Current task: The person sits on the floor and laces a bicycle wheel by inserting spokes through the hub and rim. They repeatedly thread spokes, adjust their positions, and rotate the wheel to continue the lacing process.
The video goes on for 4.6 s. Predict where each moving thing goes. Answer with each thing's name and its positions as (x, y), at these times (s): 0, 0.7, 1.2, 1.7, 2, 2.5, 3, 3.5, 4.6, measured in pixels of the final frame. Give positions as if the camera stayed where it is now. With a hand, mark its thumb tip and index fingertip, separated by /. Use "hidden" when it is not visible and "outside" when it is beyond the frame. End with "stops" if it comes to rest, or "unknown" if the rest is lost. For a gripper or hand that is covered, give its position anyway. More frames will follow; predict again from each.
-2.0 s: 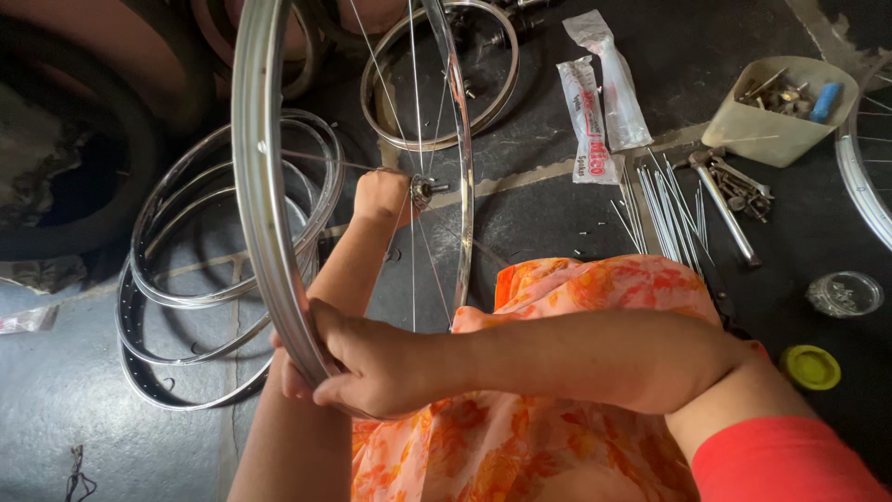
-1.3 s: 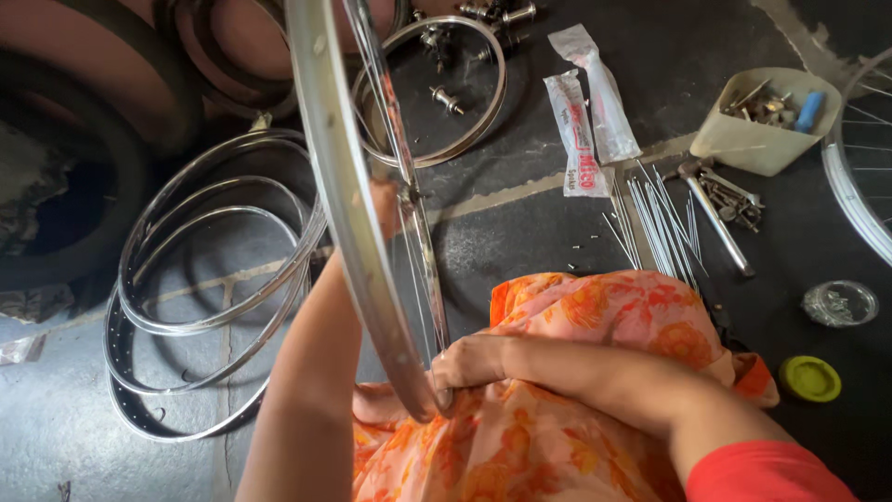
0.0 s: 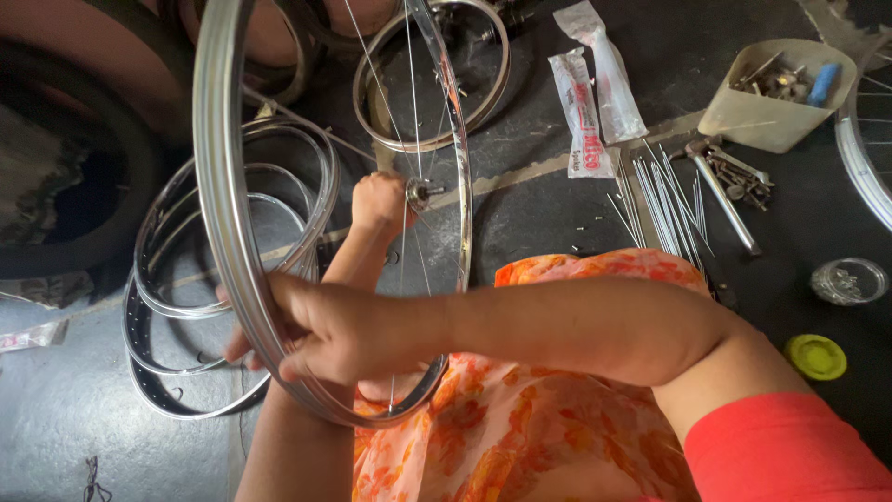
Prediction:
partly laced chrome bicycle wheel: (365, 188) (363, 184) (380, 181) (348, 170) (360, 184) (375, 186) (381, 192) (357, 197) (356, 198)
left hand: (404, 208)/(396, 197) (402, 188)/(402, 183) (422, 193)/(414, 184) (409, 179)/(400, 169) (410, 189)/(406, 180) (422, 198)/(418, 186) (433, 198)/(427, 193) (416, 208)/(411, 199) (419, 211)/(413, 203)
right hand: (260, 383)/(189, 287) (464, 309)/(461, 305) (313, 231)/(273, 138) (438, 376)/(417, 377) (465, 316)/(462, 313) (476, 198)/(474, 193) (450, 133)/(450, 127) (423, 144)/(428, 135) (420, 138)/(440, 105)

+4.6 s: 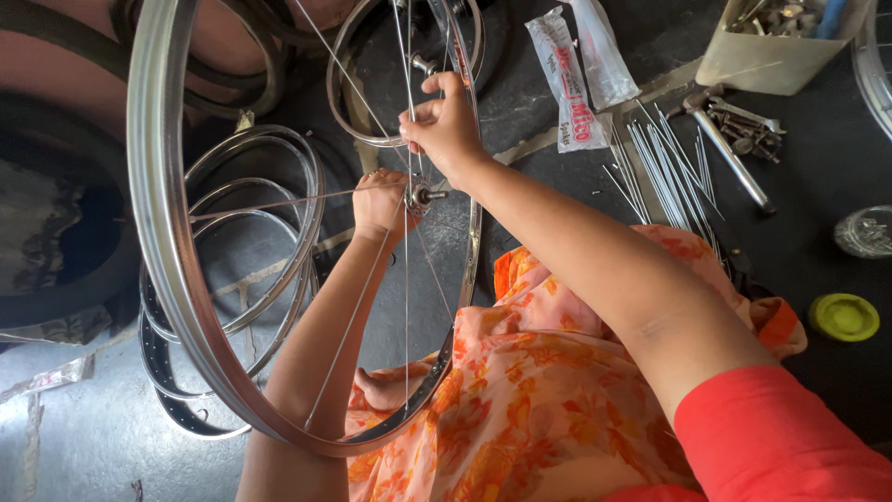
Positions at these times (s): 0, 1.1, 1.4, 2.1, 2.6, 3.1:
partly laced chrome bicycle wheel: (348, 198) (377, 190) (382, 177) (377, 148) (390, 163) (387, 174)
left hand: (415, 201)/(408, 193) (430, 202)/(423, 170) (176, 256)/(148, 134) (344, 330)/(295, 333) (367, 335)/(322, 334) (358, 336)/(310, 335)
right hand: (404, 127)/(419, 88) (432, 68)/(427, 63) (431, 59)/(425, 54) (379, 67)/(372, 64) (374, 73)/(370, 78) (355, 76)/(356, 87)

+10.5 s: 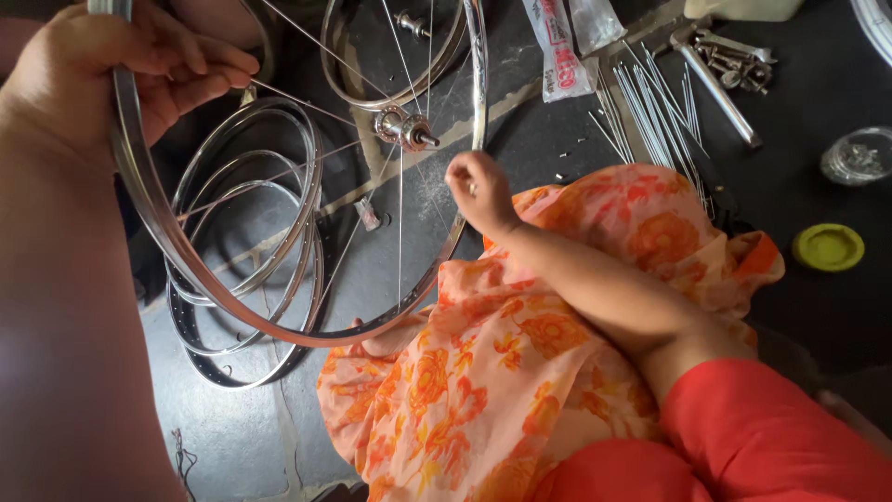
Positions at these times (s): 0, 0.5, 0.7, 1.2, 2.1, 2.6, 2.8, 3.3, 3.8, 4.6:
partly laced chrome bicycle wheel: (348, 137) (364, 129) (375, 124) (383, 130) stops
left hand: (156, 65)/(178, 58) (209, 16)/(235, 24) (227, 3)/outside outside (230, 7)/(247, 7) (221, 13)/(233, 2) (219, 13)/(233, 4) (215, 15)/(229, 6) (216, 15)/(228, 12) (222, 15)/(242, 12)
right hand: (451, 174)/(454, 172) (451, 176)/(440, 167) (448, 169)/(431, 154) (459, 175)/(439, 141) (449, 189)/(432, 141) (446, 188)/(431, 139) (446, 188)/(432, 136) (445, 189)/(429, 136) (444, 189)/(431, 133) (447, 180)/(436, 125)

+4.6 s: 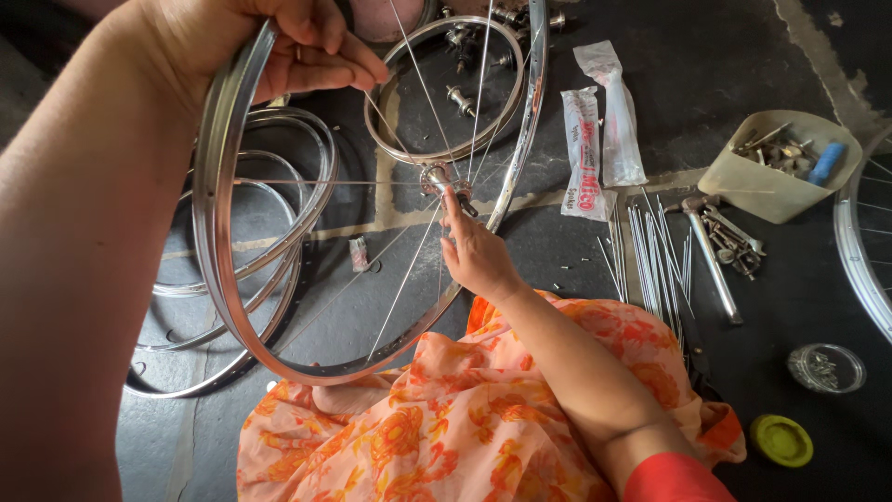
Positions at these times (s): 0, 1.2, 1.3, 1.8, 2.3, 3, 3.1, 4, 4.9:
partly laced chrome bicycle wheel: (401, 179) (421, 155) (421, 155) (419, 169) (421, 174) (419, 181) (423, 178) (439, 193) (335, 188)
left hand: (306, 33)/(326, 38) (347, 159)/(346, 116) (344, 209)/(338, 144) (332, 243)/(303, 178) (336, 257)/(314, 185) (325, 289)/(333, 188) (269, 264)/(322, 184) (374, 222)/(401, 234) (253, 217)/(289, 245)
right hand: (444, 240)/(452, 189) (446, 172)/(429, 163) (444, 171)/(429, 161) (430, 182)/(410, 169) (423, 191)/(407, 177) (416, 198)/(398, 185) (416, 201)/(398, 186) (419, 305)/(437, 261) (256, 391)/(263, 306)

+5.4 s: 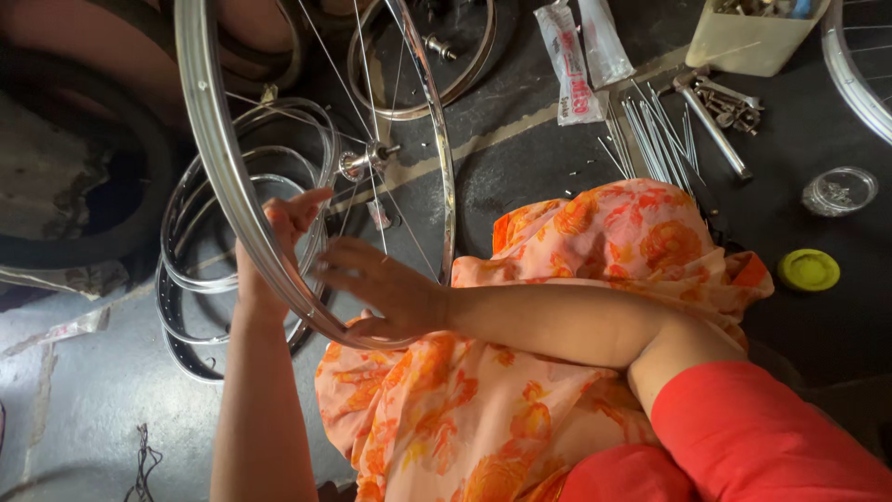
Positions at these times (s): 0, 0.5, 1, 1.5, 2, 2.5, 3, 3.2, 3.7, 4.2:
partly laced chrome bicycle wheel: (337, 156) (345, 154) (347, 156) (387, 149) (397, 153) (367, 155) stops
left hand: (274, 214)/(301, 231) (279, 222)/(316, 210) (302, 278)/(315, 204) (308, 277)/(325, 200) (288, 259)/(312, 190) (282, 270)/(309, 201) (274, 272)/(306, 201) (262, 275)/(290, 202) (258, 279)/(281, 207) (273, 288)/(292, 207)
right hand: (345, 337)/(312, 276) (346, 334)/(318, 260) (368, 303)/(350, 248) (446, 177)/(439, 177) (483, 176)/(474, 171) (467, 209)/(452, 175) (441, 203)/(436, 168) (445, 205)/(427, 173) stops

